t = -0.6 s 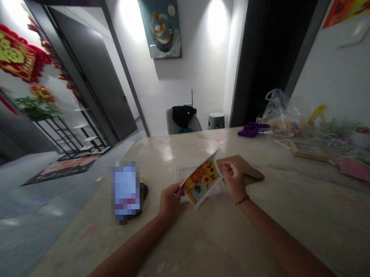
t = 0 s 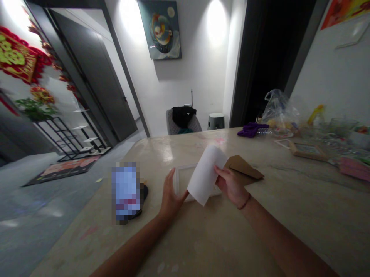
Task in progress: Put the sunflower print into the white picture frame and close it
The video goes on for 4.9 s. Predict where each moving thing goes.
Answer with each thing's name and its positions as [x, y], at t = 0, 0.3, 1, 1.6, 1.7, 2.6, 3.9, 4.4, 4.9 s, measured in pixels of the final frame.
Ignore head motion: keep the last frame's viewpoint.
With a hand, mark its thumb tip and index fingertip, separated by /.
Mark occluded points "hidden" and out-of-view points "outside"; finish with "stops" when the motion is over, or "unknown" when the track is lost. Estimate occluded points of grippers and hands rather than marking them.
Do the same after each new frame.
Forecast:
sunflower print: [206, 174] [197, 176] [198, 176] [197, 173] [198, 177] [200, 184] [198, 187] [202, 186] [202, 186]
brown frame backing board: [240, 170] [240, 170] [240, 170] [240, 170] [240, 170] [240, 170] [240, 170] [236, 169] [234, 159]
left hand: [187, 187]/[178, 171] [180, 182]/[184, 179] [184, 184]/[186, 184] [180, 183]/[182, 187] unknown
right hand: [215, 167]/[209, 168] [217, 170]/[211, 170] [214, 171]/[216, 168] [216, 170]/[215, 170] [217, 170]/[215, 170] [218, 175]/[216, 177] [215, 182]/[211, 175] [236, 171]/[240, 162] [242, 162]/[241, 157]

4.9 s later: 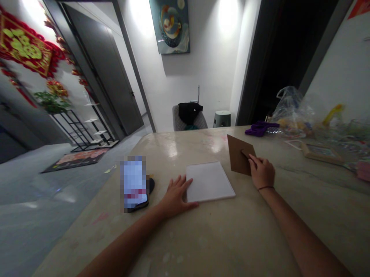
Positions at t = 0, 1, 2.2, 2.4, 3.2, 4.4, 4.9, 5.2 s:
white picture frame: [209, 182] [206, 180] [206, 180] [205, 179] [208, 178] [204, 170] stops
brown frame backing board: [242, 156] [206, 178] [205, 177] [205, 178] [206, 177] [204, 169] stops
left hand: [197, 206]/[192, 180] [199, 199]/[194, 178] [201, 199]/[197, 181] [201, 198]/[197, 181] [191, 190]/[196, 180] [196, 186]/[191, 176] [180, 179]/[176, 162] [193, 183]/[186, 177]
right hand: [250, 160]/[249, 155] [211, 178]/[210, 174] [211, 179]/[209, 174] [211, 179]/[209, 174] [218, 177]/[217, 169] [222, 172]/[219, 167] [238, 173]/[235, 155] [225, 168]/[225, 179]

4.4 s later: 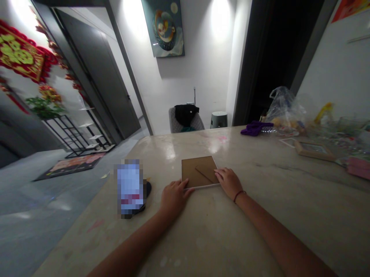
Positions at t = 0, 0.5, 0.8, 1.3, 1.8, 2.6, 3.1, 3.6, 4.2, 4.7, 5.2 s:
sunflower print: hidden hidden hidden hidden hidden [200, 170] [197, 167] [197, 167] [193, 164] [196, 168] [198, 170]
white picture frame: [200, 172] [201, 173] [201, 173] [200, 173] [206, 167] [200, 170] [197, 167] [198, 168] [193, 165] [196, 168] [198, 170]
brown frame backing board: [199, 171] [201, 171] [201, 171] [200, 172] [206, 165] hidden hidden hidden hidden hidden hidden
left hand: [192, 188]/[187, 179] [176, 182]/[172, 165] [189, 186]/[182, 180] [191, 188]/[183, 182] [192, 194]/[195, 185] [187, 186]/[185, 176] [185, 183]/[181, 174] [168, 170]/[171, 190] [186, 183]/[185, 180] [192, 187]/[187, 180] [189, 187]/[185, 182]
right hand: [218, 173]/[215, 169] [234, 173]/[230, 156] [221, 169]/[221, 180] [217, 173]/[217, 168] [212, 173]/[213, 170] [208, 185]/[208, 172] [214, 179]/[212, 165] [230, 160]/[231, 180] [212, 172]/[216, 170] [209, 174]/[209, 175] [215, 175]/[214, 174]

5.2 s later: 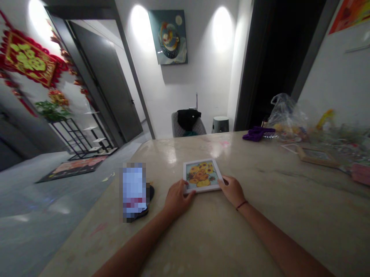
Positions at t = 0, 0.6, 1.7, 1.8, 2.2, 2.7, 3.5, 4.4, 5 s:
sunflower print: [202, 175] [200, 167] hidden hidden hidden hidden hidden hidden hidden
white picture frame: [202, 175] [200, 168] [200, 170] [197, 170] [204, 176] [210, 189] [212, 191] [210, 189] [207, 189]
brown frame backing board: hidden hidden [202, 173] [198, 172] [204, 174] [210, 188] [212, 190] [210, 188] [207, 187]
left hand: [192, 191]/[189, 186] [190, 191]/[183, 170] [192, 192]/[194, 185] [192, 188]/[192, 182] [180, 181]/[188, 185] [189, 181]/[194, 185] [194, 191]/[198, 187] [194, 189]/[197, 184] [194, 190]/[194, 181]
right hand: [218, 180]/[217, 179] [216, 181]/[219, 175] [209, 182]/[210, 176] [210, 181]/[211, 177] [220, 174]/[218, 169] [222, 173]/[220, 171] [223, 173]/[221, 172] [223, 174]/[219, 174] [214, 187]/[216, 179]

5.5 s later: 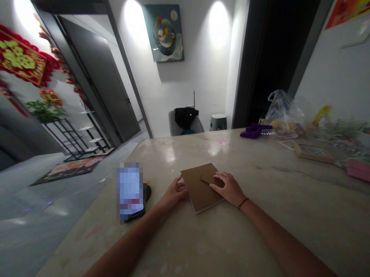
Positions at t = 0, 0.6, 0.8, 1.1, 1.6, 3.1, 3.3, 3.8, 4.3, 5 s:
sunflower print: hidden hidden [219, 171] [221, 175] [225, 176] [215, 179] [212, 184] [212, 184] [209, 179] [199, 179]
white picture frame: [203, 188] [204, 188] [207, 186] [209, 184] [221, 178] [213, 181] [211, 184] [211, 184] [210, 181] [199, 181]
brown frame backing board: [203, 186] [201, 186] [204, 185] [204, 184] [200, 183] [190, 180] [190, 179] [207, 163] [245, 162] [235, 173]
left hand: [190, 190]/[184, 174] [189, 183]/[184, 174] [188, 183]/[182, 174] [187, 183]/[182, 181] [184, 182]/[180, 179] [171, 180]/[170, 178] [172, 180]/[170, 178] [178, 180]/[178, 178] [199, 200]/[192, 195] [194, 198]/[183, 201]
right hand: [211, 184]/[213, 178] [208, 184]/[211, 179] [218, 174]/[219, 168] [223, 175]/[220, 169] [233, 171]/[231, 166] [222, 175]/[220, 171] [213, 176]/[212, 176] [228, 166]/[226, 166] [264, 164]/[262, 163] [250, 170]/[249, 169]

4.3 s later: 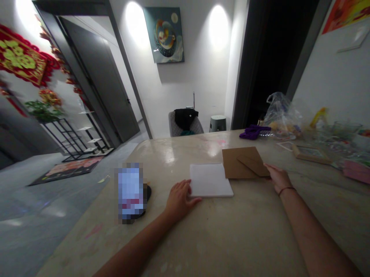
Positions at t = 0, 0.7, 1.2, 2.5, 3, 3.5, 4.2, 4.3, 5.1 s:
sunflower print: [209, 179] [199, 179] [199, 180] [198, 183] [199, 183] [199, 182] [199, 181] [200, 181] [195, 169]
white picture frame: [210, 181] [199, 181] [201, 185] stops
brown frame backing board: [244, 163] [234, 174] stops
left hand: [199, 200]/[192, 196] [194, 198]/[183, 201] [195, 199]/[183, 202] [199, 204]/[189, 185] [198, 203]/[188, 183] [198, 203]/[189, 182] [198, 203]/[189, 186] [198, 202]/[189, 186] [180, 182]/[181, 189]
right hand: [263, 165]/[261, 164] [249, 171]/[248, 170] [254, 164]/[251, 164] [205, 197]/[208, 178] [203, 194]/[207, 177] [215, 174]/[216, 170] [217, 180]/[217, 183] [216, 180]/[215, 182] [216, 173]/[213, 170]

